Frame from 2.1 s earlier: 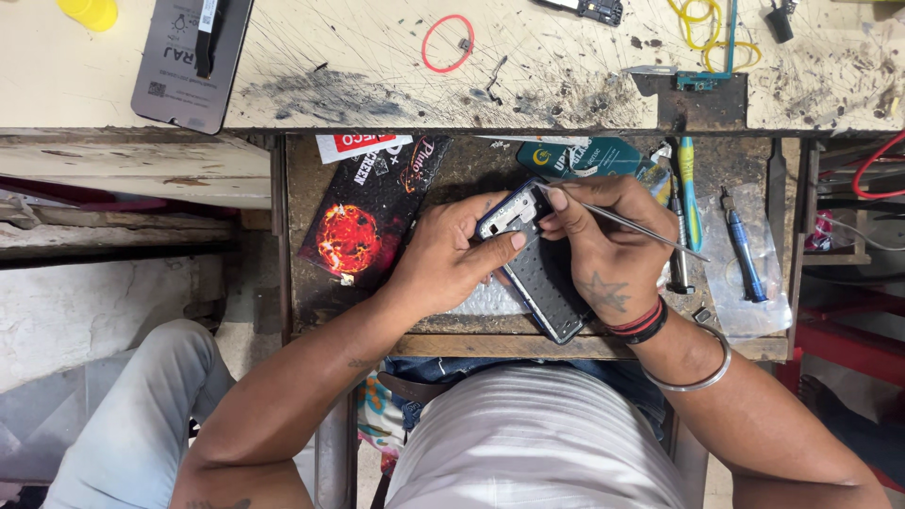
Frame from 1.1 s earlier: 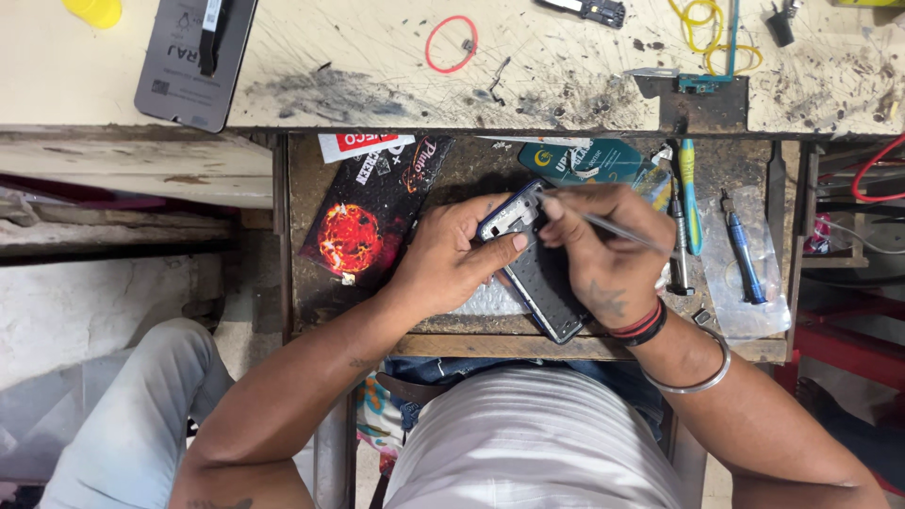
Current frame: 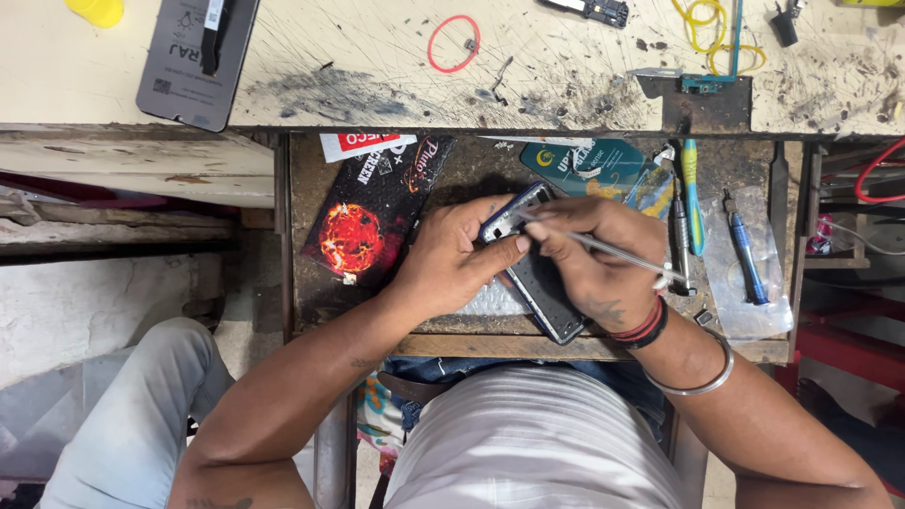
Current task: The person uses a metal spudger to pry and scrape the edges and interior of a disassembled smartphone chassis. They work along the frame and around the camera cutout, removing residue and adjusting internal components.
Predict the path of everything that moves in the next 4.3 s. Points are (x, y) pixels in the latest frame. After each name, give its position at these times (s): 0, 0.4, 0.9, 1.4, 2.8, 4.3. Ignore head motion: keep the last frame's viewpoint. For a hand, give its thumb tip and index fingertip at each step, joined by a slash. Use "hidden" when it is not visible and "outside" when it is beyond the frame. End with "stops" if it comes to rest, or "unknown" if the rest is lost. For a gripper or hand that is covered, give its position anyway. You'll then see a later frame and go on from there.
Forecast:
metal spudger: (605, 247) (612, 247) (617, 231) (634, 232) (631, 225) (628, 218)
right hand: (536, 227)/(551, 221) (533, 225)/(549, 221) (558, 201)/(569, 202) stops

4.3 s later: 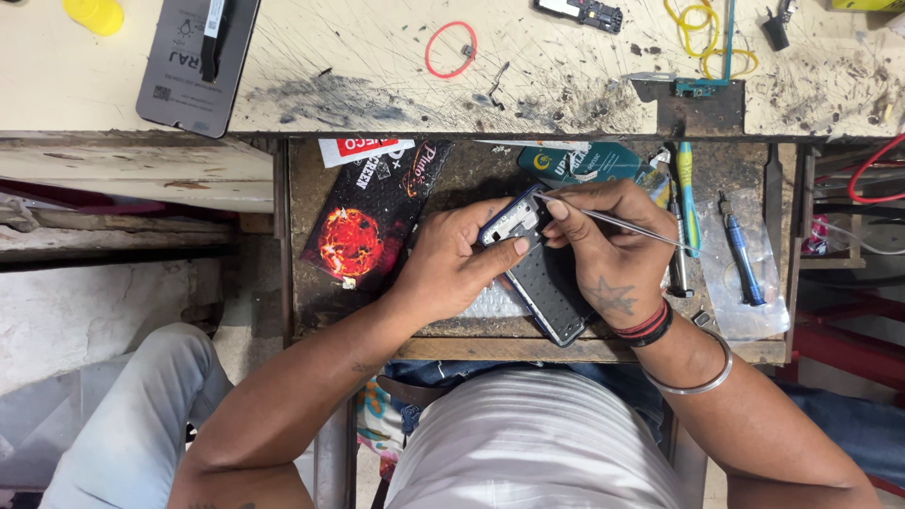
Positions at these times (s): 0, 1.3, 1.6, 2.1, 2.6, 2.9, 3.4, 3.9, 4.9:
blue-edged smartphone chassis: (540, 266) (554, 251) (552, 247) (574, 258) (598, 260) (602, 260) (581, 243) (600, 255) (600, 246)
metal spudger: (622, 223) (645, 240) (627, 242) (622, 255) (628, 253) (638, 251) (651, 242) (652, 246) (650, 238)
left hand: (528, 243)/(536, 216) (512, 229)/(520, 191) (516, 216)/(502, 160) (536, 206)/(535, 174) (536, 190)/(534, 172) (546, 184)/(542, 170) (468, 201)/(464, 205) (558, 186)/(550, 165) (534, 183)/(543, 148)
right hand: (557, 203)/(570, 205) (604, 232)/(591, 213) (581, 247)/(581, 230) (593, 261)/(588, 236) (597, 262)/(592, 239) (602, 257)/(596, 238) (607, 243)/(605, 237) (604, 249)/(603, 243) (604, 241)/(604, 234)

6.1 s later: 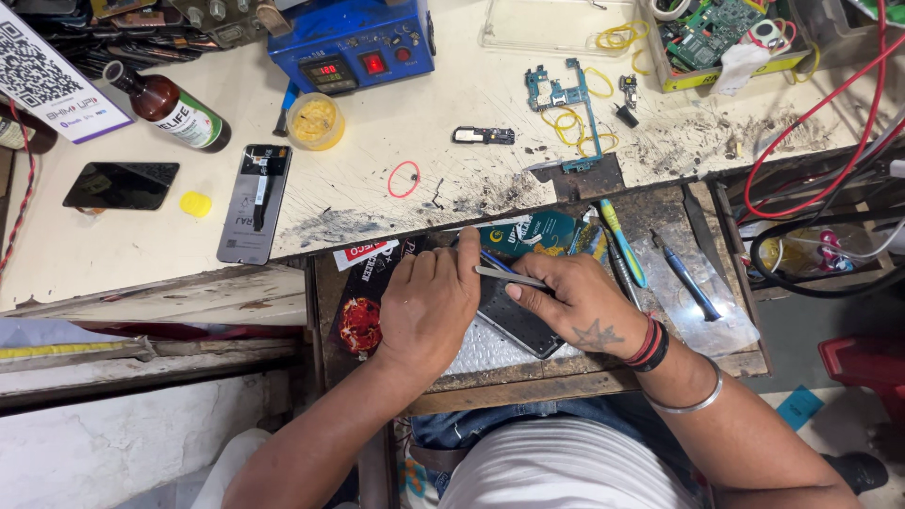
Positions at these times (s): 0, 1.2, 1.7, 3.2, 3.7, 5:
blue-edged smartphone chassis: (511, 300) (506, 298) (503, 307) (522, 274) (525, 274) (515, 267)
metal spudger: (537, 284) (552, 284) (551, 287) (519, 305) (522, 304) (573, 278)
left hand: (452, 267)/(465, 227) (446, 268)/(446, 243) (466, 278)/(455, 252) (501, 298)/(504, 252) (503, 297)/(508, 252) (489, 287)/(501, 247)
right hand: (510, 293)/(514, 279) (513, 292)/(516, 288) (518, 297)/(516, 293) (482, 293)/(480, 281) (482, 291)/(485, 282) (524, 249)/(530, 246)

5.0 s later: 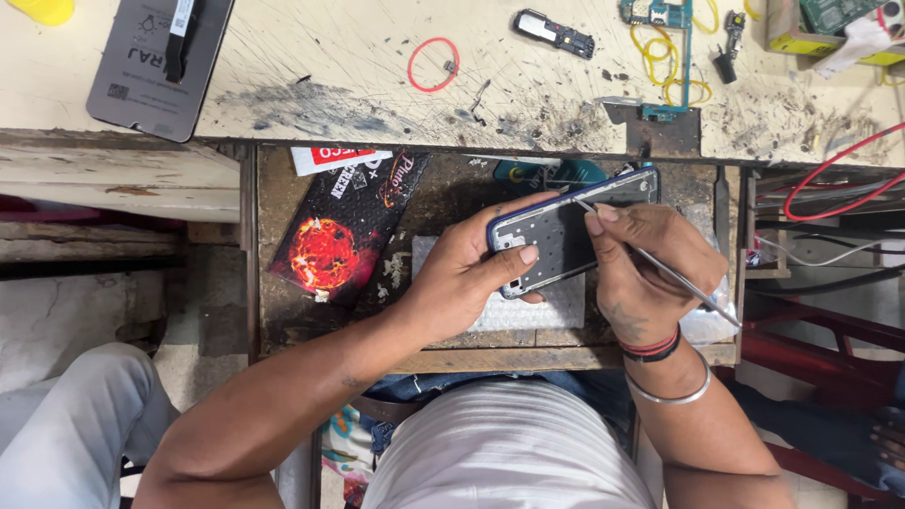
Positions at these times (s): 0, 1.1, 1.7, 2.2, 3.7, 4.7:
blue-edged smartphone chassis: (573, 230) (586, 227) (592, 227) (587, 228) (591, 234) (583, 230)
metal spudger: (658, 263) (750, 234) (753, 249) (740, 246) (619, 304) (619, 272)
left hand: (536, 250)/(554, 199) (539, 255)/(557, 200) (545, 258)/(561, 201) (545, 260)/(561, 201) (553, 262)/(564, 205) (543, 261)/(556, 207)
right hand: (591, 211)/(608, 210) (684, 176)/(705, 182) (705, 182)/(717, 197) (674, 187)/(692, 194) (570, 251)/(572, 263) (583, 231)/(588, 248)

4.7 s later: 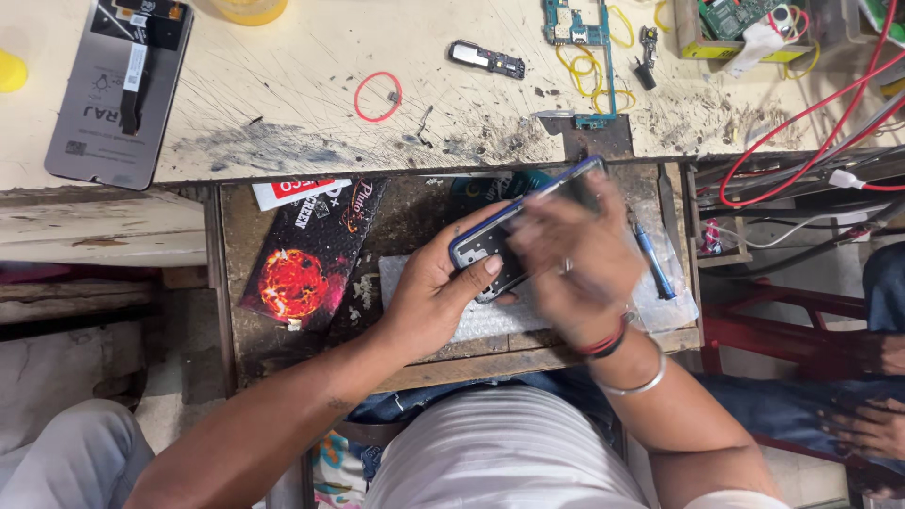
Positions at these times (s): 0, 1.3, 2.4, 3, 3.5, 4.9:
blue-edged smartphone chassis: (530, 229) (543, 223) (501, 230) (512, 235) (510, 248) (520, 249)
metal spudger: (564, 264) (680, 235) (547, 288) stops
left hand: (496, 262)/(504, 210) (500, 258)/(506, 206) (439, 225)/(461, 198) (465, 228)/(438, 248) (478, 238)/(455, 249) (469, 249)/(464, 237)
right hand: (527, 230)/(533, 244) (639, 177)/(654, 185) (610, 236)/(586, 200) (577, 182)/(559, 171) (569, 202)/(553, 193) (570, 200)/(560, 195)

